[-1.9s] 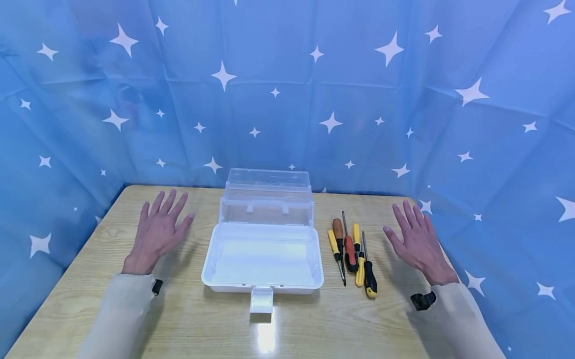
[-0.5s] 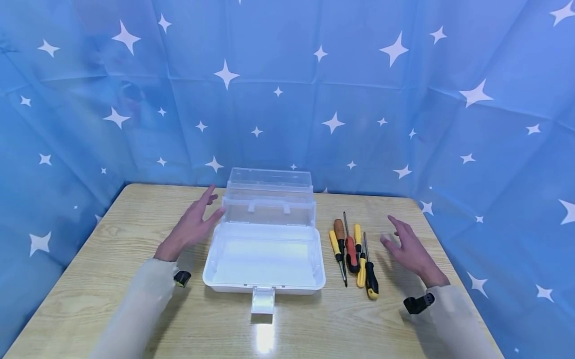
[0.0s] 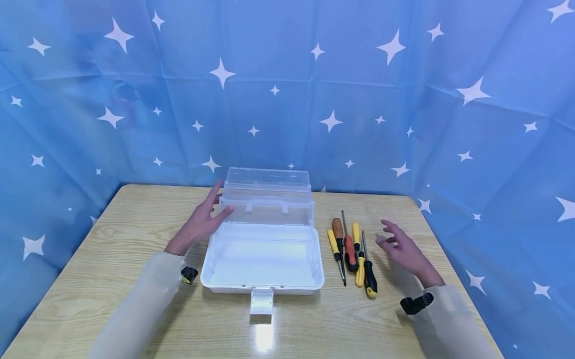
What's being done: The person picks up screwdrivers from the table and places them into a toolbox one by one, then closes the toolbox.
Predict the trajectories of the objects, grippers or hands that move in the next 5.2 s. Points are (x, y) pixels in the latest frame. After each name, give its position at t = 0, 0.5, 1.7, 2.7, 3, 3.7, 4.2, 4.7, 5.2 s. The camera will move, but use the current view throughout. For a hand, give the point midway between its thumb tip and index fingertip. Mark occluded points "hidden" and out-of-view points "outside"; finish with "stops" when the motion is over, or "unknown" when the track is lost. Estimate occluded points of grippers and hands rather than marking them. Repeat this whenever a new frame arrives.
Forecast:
black and yellow screwdriver: (369, 272) (369, 272) (369, 272) (369, 269) (370, 266) (371, 263) (375, 257) (377, 250) (373, 241)
right hand: (387, 230) (382, 237) (373, 255) (374, 253) (375, 251) (377, 249) (379, 243) (379, 235) (375, 226)

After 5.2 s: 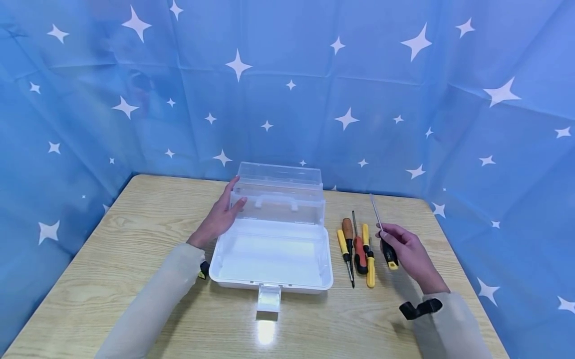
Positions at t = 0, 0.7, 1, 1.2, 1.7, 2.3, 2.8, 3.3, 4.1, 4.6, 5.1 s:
black and yellow screwdriver: (385, 244) (377, 234) (372, 230) (368, 231) (360, 232) (345, 232) (329, 236) (317, 239) (302, 249) (290, 254) (287, 258)
right hand: (388, 228) (379, 219) (373, 216) (368, 217) (359, 219) (344, 221) (326, 225) (314, 231) (297, 243) (288, 252) (285, 259)

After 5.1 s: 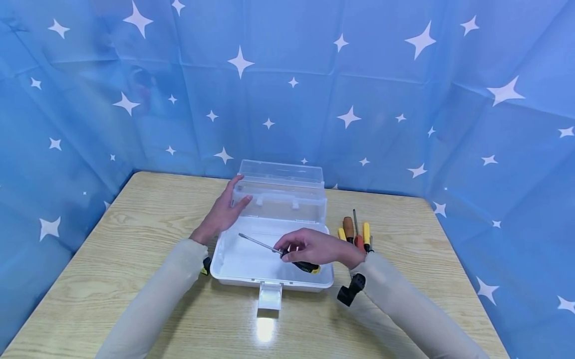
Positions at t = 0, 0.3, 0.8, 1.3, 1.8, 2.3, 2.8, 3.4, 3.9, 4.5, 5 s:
black and yellow screwdriver: (288, 256) (287, 260) (286, 265) (282, 268) (281, 269) (281, 270) stops
right hand: (286, 257) (284, 261) (282, 266) (278, 271) stops

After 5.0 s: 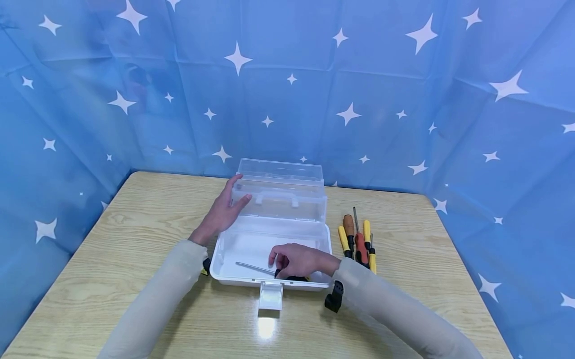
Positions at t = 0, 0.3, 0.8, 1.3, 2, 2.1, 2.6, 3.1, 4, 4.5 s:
right hand: (280, 274) (280, 273) (282, 273) (285, 271) (289, 269) (289, 269) (295, 267) (302, 266) (318, 259) (333, 250)

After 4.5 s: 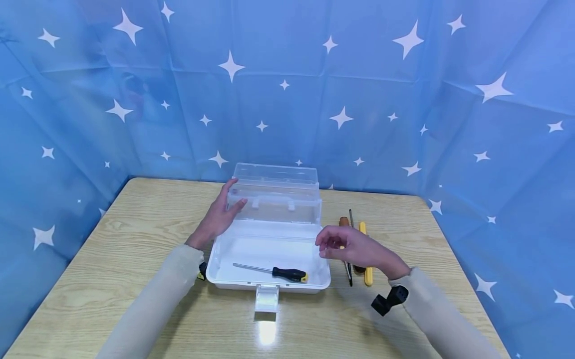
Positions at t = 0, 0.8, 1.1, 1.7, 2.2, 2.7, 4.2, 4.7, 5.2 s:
red and black screwdriver: (355, 245) (355, 245) (355, 245) (355, 245) (355, 245) (355, 245) (355, 245) (363, 239) (369, 235)
small yellow screwdriver with black collar: (363, 229) (363, 229) (363, 229) (363, 229) (363, 229) (363, 229) (365, 235) (375, 236) (373, 240)
yellow-handled screwdriver: (368, 273) (368, 273) (368, 273) (368, 273) (368, 273) (368, 273) (381, 273) stops
right hand: (327, 251) (351, 231) (358, 229) (367, 235) (368, 243) (369, 246) (366, 248) (375, 241) (382, 239)

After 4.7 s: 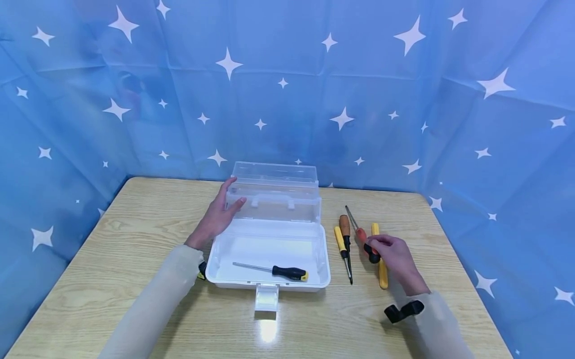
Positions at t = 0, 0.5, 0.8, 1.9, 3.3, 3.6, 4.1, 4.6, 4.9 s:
red and black screwdriver: (363, 237) (369, 234) (371, 236) (383, 234) (385, 232) (385, 230) (382, 227) (379, 225) (376, 224)
right hand: (375, 239) (383, 237) (385, 238) (392, 236) (392, 233) (392, 230) (389, 228) (387, 226) (385, 225)

